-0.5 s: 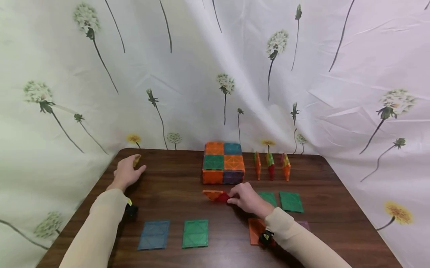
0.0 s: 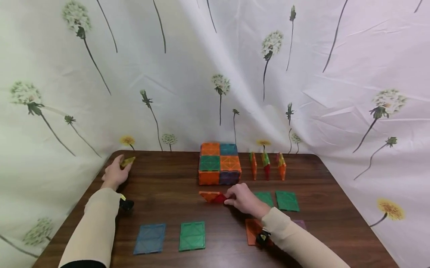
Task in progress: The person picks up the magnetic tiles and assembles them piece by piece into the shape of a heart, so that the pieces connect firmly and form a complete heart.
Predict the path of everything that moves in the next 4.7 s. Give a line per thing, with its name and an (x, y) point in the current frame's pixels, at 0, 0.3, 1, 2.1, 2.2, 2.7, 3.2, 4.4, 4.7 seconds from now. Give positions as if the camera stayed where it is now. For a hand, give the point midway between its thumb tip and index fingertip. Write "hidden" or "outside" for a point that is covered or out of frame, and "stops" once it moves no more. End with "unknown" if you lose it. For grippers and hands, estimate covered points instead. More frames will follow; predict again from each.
yellow triangle tile: (128, 162) (130, 167) (132, 175) (187, 196) (191, 197) (202, 199) stops
blue square tile: (150, 238) (150, 238) (150, 238) (150, 238) (150, 238) (150, 238) (150, 238) (152, 239) (153, 228)
left hand: (119, 159) (123, 164) (126, 171) (180, 189) (184, 191) (191, 194) (189, 193) (148, 234) (150, 221)

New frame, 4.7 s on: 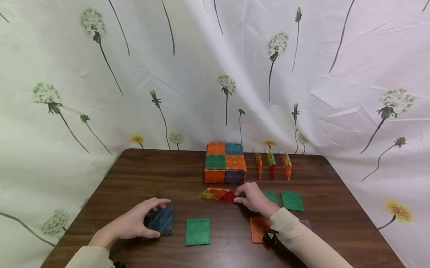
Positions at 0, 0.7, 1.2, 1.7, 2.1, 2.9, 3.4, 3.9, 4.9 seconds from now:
yellow triangle tile: (207, 195) (208, 195) (210, 191) (211, 192) (213, 192) (215, 191) stops
joined red and orange triangle tiles: (223, 194) (225, 194) (226, 193) (226, 192) (227, 191) (228, 190) (228, 186) stops
blue square tile: (161, 220) (184, 200) (194, 196) (201, 194) (204, 195) stops
left hand: (158, 216) (179, 198) (189, 194) (194, 192) (198, 194) stops
right hand: (225, 200) (225, 199) (226, 199) (227, 198) (227, 198) (231, 189) (252, 168) (252, 167) (261, 164)

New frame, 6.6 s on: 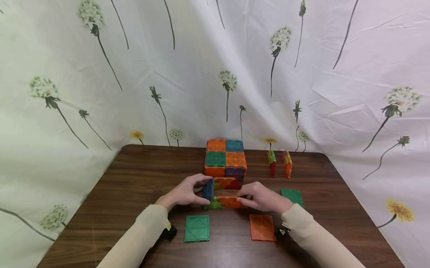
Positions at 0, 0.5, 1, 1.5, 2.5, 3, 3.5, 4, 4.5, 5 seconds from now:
green square tile: hidden hidden hidden (266, 198) (251, 192) (245, 191) (242, 192) stops
right hand: (229, 200) (227, 200) (233, 197) (254, 198) (240, 190) (234, 190) (231, 191) (232, 194) (255, 191) (279, 199)

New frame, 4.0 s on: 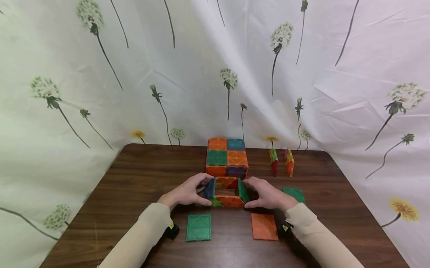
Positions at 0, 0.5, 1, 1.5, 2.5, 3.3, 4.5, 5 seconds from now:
green square tile: (295, 194) (294, 195) (292, 196) (293, 196) (240, 184) (227, 187) stops
right hand: (234, 193) (257, 190) (281, 198) (281, 196) (231, 185) (217, 188) (233, 189) (233, 187)

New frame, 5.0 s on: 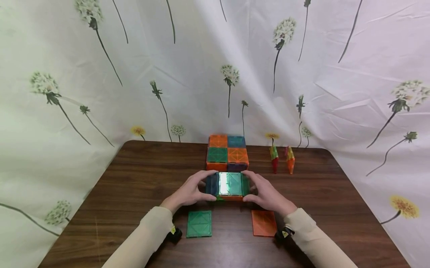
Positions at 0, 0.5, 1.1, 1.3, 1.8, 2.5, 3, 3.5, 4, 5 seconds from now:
yellow triangle tile: hidden hidden (217, 178) (217, 177) (218, 173) (217, 170) (213, 167) (208, 160) (206, 154) (208, 141)
joined red and orange triangle tiles: hidden hidden (232, 179) (233, 177) (232, 174) (232, 171) (226, 171) (218, 170) (210, 165) (206, 150)
green square tile: (245, 185) (245, 184) (244, 184) (244, 183) (243, 179) (243, 176) (235, 182) (225, 183) (214, 180) (207, 165)
green square tile: (230, 183) (229, 189) (227, 195) (228, 192) (228, 189) (228, 187) (218, 185) (208, 181) (199, 173) (197, 160)
left hand: (208, 184) (208, 181) (209, 184) (210, 182) (210, 178) (210, 174) (201, 170) (199, 172) (197, 170) (194, 160)
right hand: (233, 185) (232, 180) (231, 181) (231, 180) (231, 177) (229, 169) (228, 170) (223, 172) (231, 167) (237, 167)

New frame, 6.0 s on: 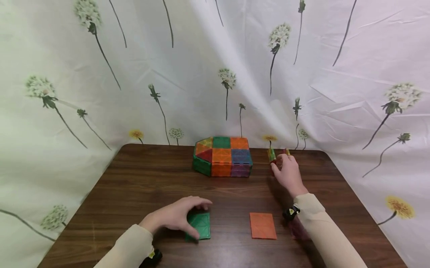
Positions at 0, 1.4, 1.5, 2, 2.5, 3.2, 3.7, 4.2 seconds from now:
green square tile: (200, 226) (201, 202) (200, 202) (202, 196) (204, 191) (207, 191) (213, 191) (214, 192)
yellow, green and red trapezoid of triangle tiles: (272, 157) (270, 157) (271, 157) (278, 156) (265, 163) (239, 186) (233, 186) (233, 186)
left hand: (198, 216) (197, 202) (197, 200) (197, 194) (199, 190) (203, 189) (209, 189) (211, 191)
right hand: (265, 161) (268, 161) (269, 162) (278, 159) (269, 168) (241, 184) (234, 185) (233, 184)

